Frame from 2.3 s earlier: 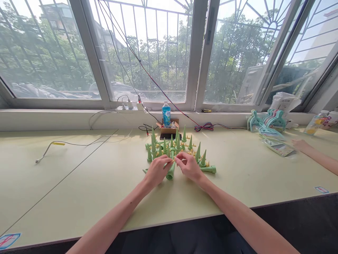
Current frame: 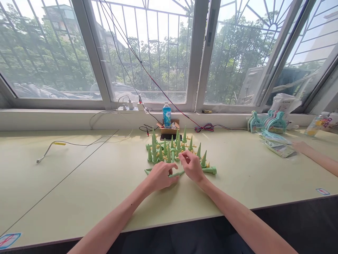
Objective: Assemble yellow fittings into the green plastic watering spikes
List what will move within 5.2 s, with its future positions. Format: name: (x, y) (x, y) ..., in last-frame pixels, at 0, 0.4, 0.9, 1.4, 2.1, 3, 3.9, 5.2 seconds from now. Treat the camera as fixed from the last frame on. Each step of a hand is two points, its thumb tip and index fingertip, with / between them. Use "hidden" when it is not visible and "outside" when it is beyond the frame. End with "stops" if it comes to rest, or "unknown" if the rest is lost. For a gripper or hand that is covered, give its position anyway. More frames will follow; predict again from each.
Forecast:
green plastic watering spike: (174, 175) (174, 174) (172, 159) (170, 164) (173, 163) (173, 160) (172, 159) (176, 165)
small yellow fitting: (180, 155) (181, 154) (187, 150) (178, 157) (177, 158) (176, 159) (180, 155) (179, 157)
left hand: (177, 176)/(178, 171) (177, 175)/(176, 176) (174, 161)/(173, 163) (173, 156)/(170, 160) (174, 158)/(169, 161) (175, 161)/(171, 163) (172, 156)/(172, 157) (175, 162)/(173, 155)
right hand: (180, 154)/(182, 161) (182, 153)/(182, 159) (187, 151)/(186, 155) (179, 156)/(181, 162) (177, 158)/(179, 163) (177, 158)/(179, 164) (180, 154)/(182, 160) (180, 155)/(182, 161)

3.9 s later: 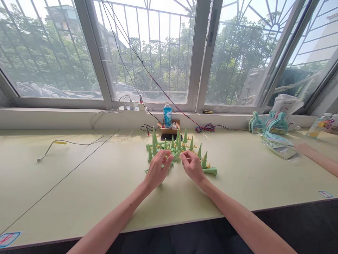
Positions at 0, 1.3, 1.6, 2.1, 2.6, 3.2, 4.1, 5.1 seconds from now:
green plastic watering spike: (173, 159) (177, 165) (175, 164) (175, 163) (175, 158) (173, 159) (175, 159) (175, 156)
left hand: (172, 156)/(172, 157) (176, 162)/(174, 155) (176, 164)/(175, 154) (177, 164)/(175, 156) (168, 153)/(171, 169) (171, 154)/(173, 173) (176, 161)/(172, 168) (170, 154)/(170, 170)

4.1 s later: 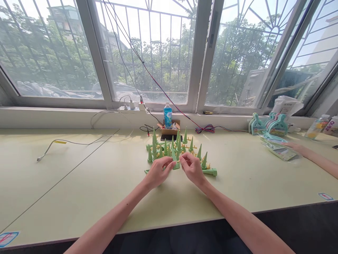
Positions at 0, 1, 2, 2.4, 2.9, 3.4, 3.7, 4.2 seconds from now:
left hand: (175, 161)/(172, 169) (170, 154)/(170, 171) (176, 162)/(172, 168) (177, 165)/(171, 165) (177, 162)/(173, 161) (169, 153)/(172, 175) (171, 154)/(172, 176) (172, 155)/(172, 176)

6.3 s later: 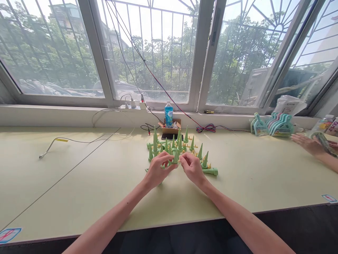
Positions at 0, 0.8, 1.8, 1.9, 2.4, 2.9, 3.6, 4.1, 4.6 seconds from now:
green plastic watering spike: (176, 157) (175, 160) (176, 164) (176, 163) (175, 161) stops
left hand: (177, 165)/(176, 162) (174, 156)/(173, 172) (179, 164)/(173, 166) (179, 164)/(173, 166) (178, 162)/(173, 167) (178, 161)/(172, 167) (171, 153)/(176, 174) (171, 153)/(177, 172) (172, 154)/(178, 172)

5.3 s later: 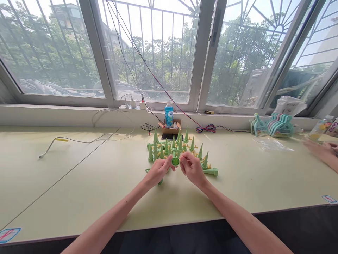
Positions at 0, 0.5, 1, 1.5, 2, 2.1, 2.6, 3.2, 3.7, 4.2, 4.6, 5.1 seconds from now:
left hand: (173, 156)/(176, 172) (175, 158)/(168, 171) (177, 162)/(174, 168) (179, 162)/(175, 165) (179, 161)/(177, 162) (179, 160)/(177, 163) (179, 160)/(177, 163) (178, 159)/(177, 162) (177, 159)/(176, 160) (178, 159)/(177, 160) (178, 161)/(177, 159) (177, 163)/(177, 157)

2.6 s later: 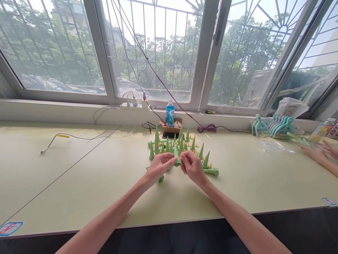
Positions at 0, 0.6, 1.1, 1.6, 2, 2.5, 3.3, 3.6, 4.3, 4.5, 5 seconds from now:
left hand: (180, 159)/(178, 161) (179, 158)/(178, 161) (178, 158)/(177, 159) (179, 158)/(178, 159) (179, 159)/(178, 158) (177, 162)/(177, 155) (176, 161)/(178, 155) (175, 159)/(176, 154) (175, 159)/(176, 154) (176, 157)/(175, 153) (172, 151)/(174, 160)

